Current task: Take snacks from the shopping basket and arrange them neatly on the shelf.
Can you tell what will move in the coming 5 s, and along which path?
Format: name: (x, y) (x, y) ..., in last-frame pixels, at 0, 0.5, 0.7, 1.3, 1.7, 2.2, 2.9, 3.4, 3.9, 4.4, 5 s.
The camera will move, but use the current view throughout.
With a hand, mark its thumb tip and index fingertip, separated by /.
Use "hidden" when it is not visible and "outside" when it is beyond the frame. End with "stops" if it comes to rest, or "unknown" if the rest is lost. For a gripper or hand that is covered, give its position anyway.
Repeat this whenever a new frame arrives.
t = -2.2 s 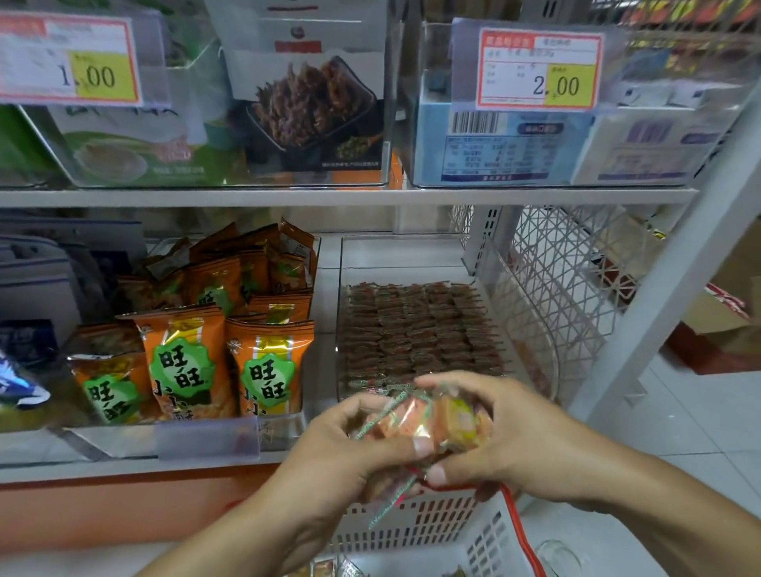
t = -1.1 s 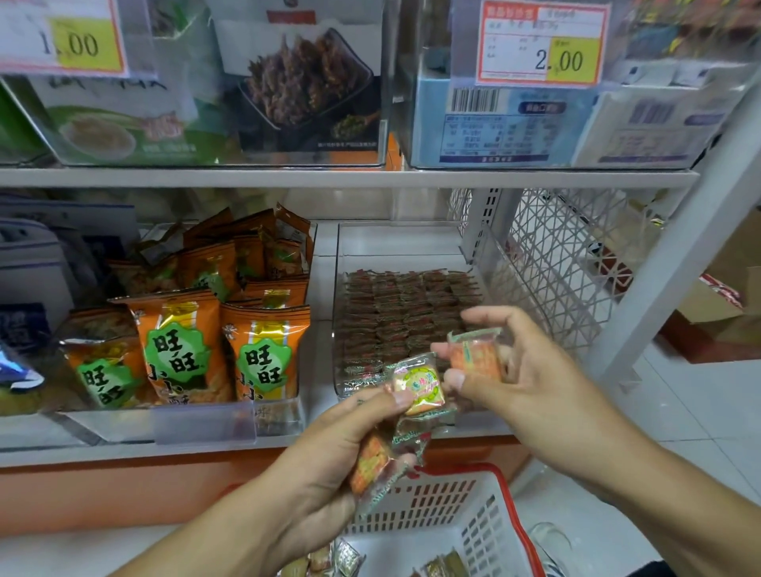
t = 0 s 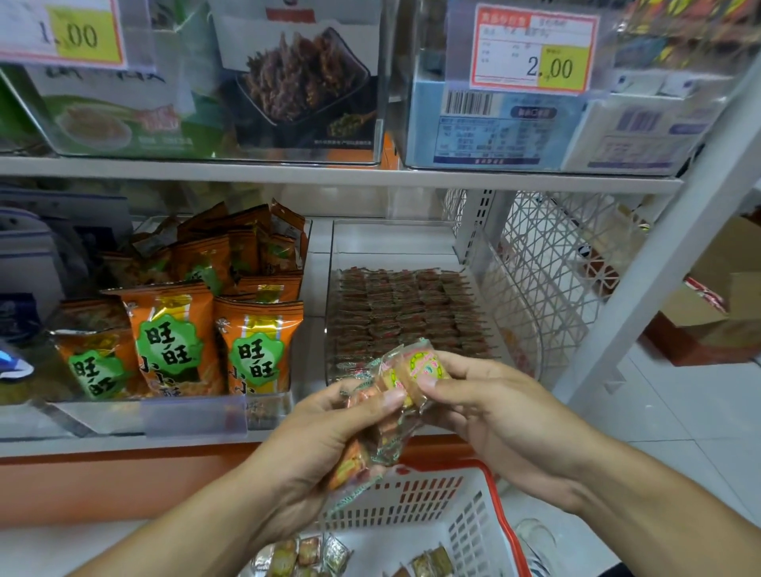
bunch of small wrapped snacks: (373, 426) (375, 430) (380, 439) (369, 419) (364, 391) (354, 391) (339, 390) (345, 432) (354, 434) (345, 426) (340, 419)
small yellow wrapped snack packet: (421, 370) (450, 354) (450, 375) (414, 316) (351, 270) (347, 267) (338, 262) stops
small yellow wrapped snack packet: hidden hidden hidden hidden hidden hidden hidden (383, 383) (393, 364) (405, 370) (392, 373)
left hand: (413, 423)/(403, 402) (401, 421)/(394, 403) (411, 440)/(399, 420) (403, 394)/(398, 384) (391, 359)/(385, 357) (380, 369)/(386, 364) (355, 350)/(368, 354) (346, 352)/(379, 381) (372, 368)/(408, 388) (378, 382)/(380, 366) (374, 386)/(373, 359)
right hand: (417, 385)/(390, 374) (455, 364)/(445, 336) (444, 394)/(416, 365) (405, 336)/(407, 302) (347, 277)/(352, 260) (351, 265)/(356, 252) (334, 265)/(344, 281) (389, 383)/(375, 367) (421, 398)/(385, 384) (406, 383)/(402, 340) (398, 378)/(376, 353)

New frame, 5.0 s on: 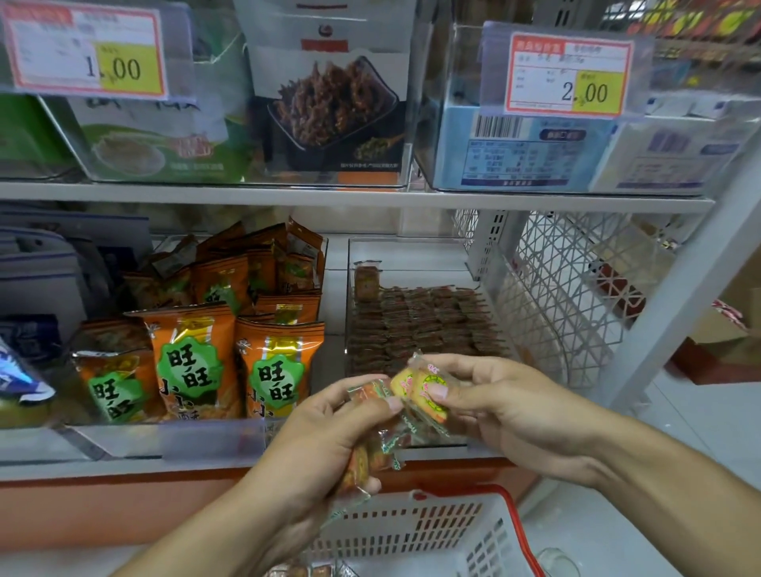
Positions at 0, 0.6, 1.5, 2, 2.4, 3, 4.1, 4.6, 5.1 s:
bunch of small wrapped snacks: (371, 440) (374, 404) (392, 395) (381, 407) (387, 391) (396, 398) (395, 398) (392, 417) (368, 459)
small yellow wrapped snack packet: (422, 393) (368, 291) (364, 300) stops
left hand: (407, 407)/(402, 378) (404, 363)/(382, 336) (392, 347)/(407, 355) (366, 328)/(392, 329) (372, 334)/(411, 365) (382, 367)/(380, 399) (383, 362)/(392, 384) (367, 351)/(401, 380) (294, 327)/(355, 353)
right hand: (429, 398)/(404, 371) (371, 293)/(376, 269) (418, 386)/(405, 354) (406, 401)/(399, 393) (438, 397)/(431, 379) (441, 404)/(437, 392) (436, 376)/(404, 375) (408, 405)/(382, 393) (384, 457)/(356, 446)

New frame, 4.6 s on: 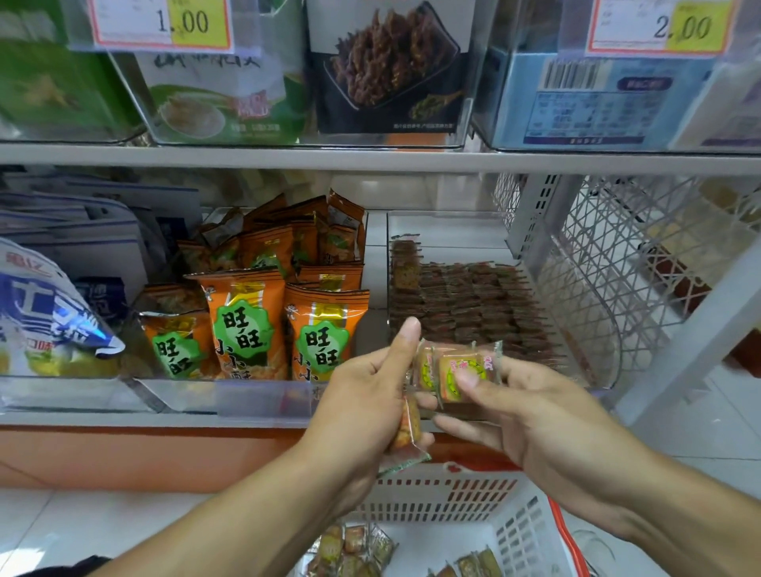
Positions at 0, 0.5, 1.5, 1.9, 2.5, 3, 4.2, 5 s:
bunch of small wrapped snacks: (440, 383) (418, 420) (442, 370) (456, 312) (410, 275) (408, 283) hidden hidden
left hand: (417, 316)/(448, 349) (346, 290)/(403, 319) (420, 336)/(460, 308) (438, 337)/(417, 273) (450, 365)/(403, 281) (458, 398)/(420, 301) outside outside
right hand: (457, 373)/(429, 361) (435, 419)/(406, 408) unknown

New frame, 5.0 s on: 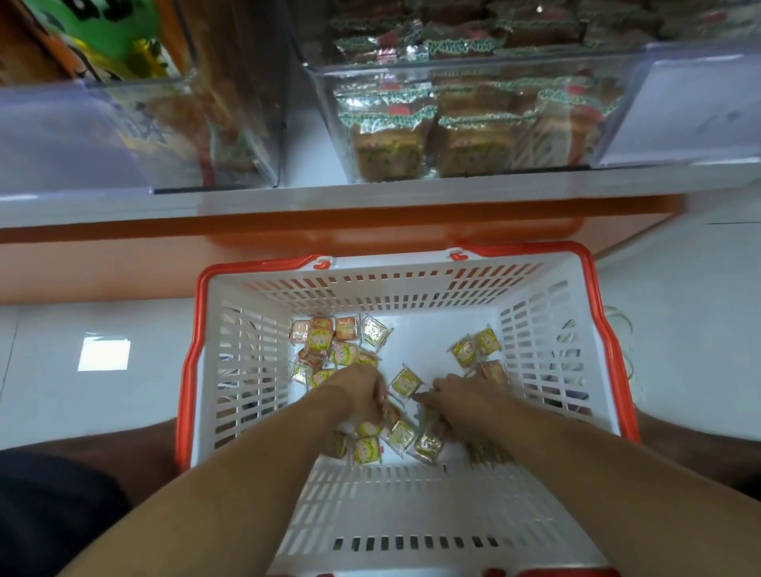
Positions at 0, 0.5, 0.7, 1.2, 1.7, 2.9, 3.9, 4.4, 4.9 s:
bunch of small wrapped snacks: (410, 435) (427, 440) (426, 440) (405, 396) (468, 141) hidden hidden hidden hidden
left hand: (379, 423)/(382, 403) (408, 453)/(410, 427) (400, 465)/(403, 431) (401, 381)/(412, 374) outside/(587, 53) unknown
right hand: (446, 426)/(416, 395) (455, 432)/(438, 407) (444, 425)/(436, 404) (436, 412)/(433, 366) unknown

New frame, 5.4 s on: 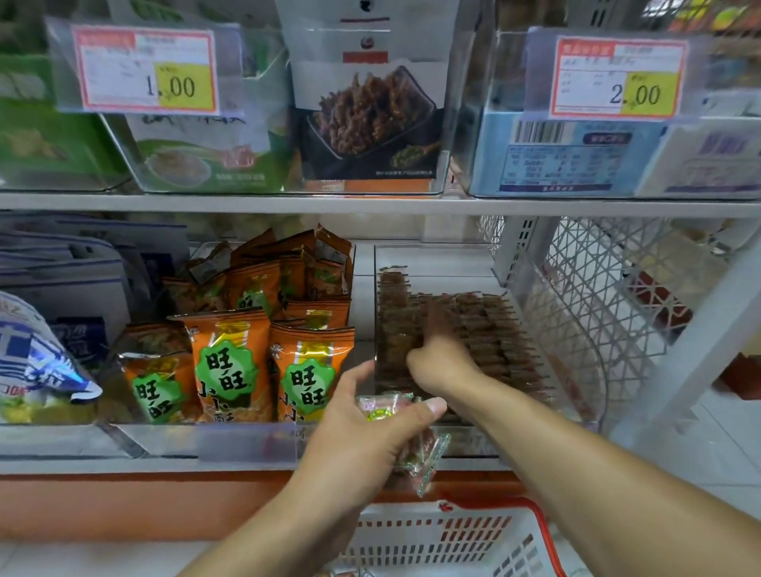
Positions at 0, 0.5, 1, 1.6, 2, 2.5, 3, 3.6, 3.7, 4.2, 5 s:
bunch of small wrapped snacks: (407, 434) (408, 434) (391, 418) (413, 414) (430, 400) (443, 420) (441, 390) (450, 389) (473, 368) (442, 390) (440, 358)
left hand: (443, 397)/(381, 347) (433, 378)/(388, 348) (342, 358)/(378, 358) (387, 380)/(405, 367) (417, 400)/(416, 374) (431, 373)/(448, 391) (410, 391)/(413, 381) (421, 403)/(434, 385) (413, 408)/(414, 377) (401, 392)/(397, 374) (412, 397)/(425, 343)
right hand: (409, 351)/(410, 308) (404, 366)/(398, 305) (385, 458)/(396, 382) (421, 423)/(408, 378) (443, 384)/(412, 396) (469, 406)/(439, 367) (483, 400)/(468, 374) (465, 394)/(438, 390) (498, 371)/(467, 364) (461, 403)/(423, 376) (448, 371)/(422, 353)

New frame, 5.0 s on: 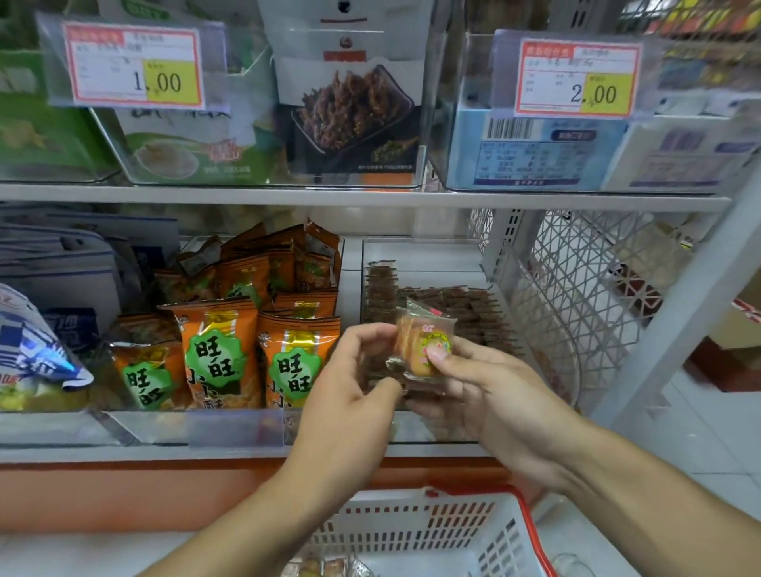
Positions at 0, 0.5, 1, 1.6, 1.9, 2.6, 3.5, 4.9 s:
bunch of small wrapped snacks: (421, 345) (421, 286) (409, 282) (410, 286) (409, 296) stops
bunch of small wrapped snacks: hidden hidden hidden hidden hidden outside outside (409, 411)
left hand: (394, 382)/(406, 330) (432, 405)/(430, 327) (433, 399)/(430, 333) (443, 439)/(443, 367) (469, 540)/(450, 527) outside outside (387, 387)/(400, 386)
right hand: (428, 356)/(405, 340) (413, 294)/(421, 279) (403, 285)/(426, 259) (418, 306)/(434, 265) (473, 308)/(445, 292) outside outside (424, 401)/(403, 395)

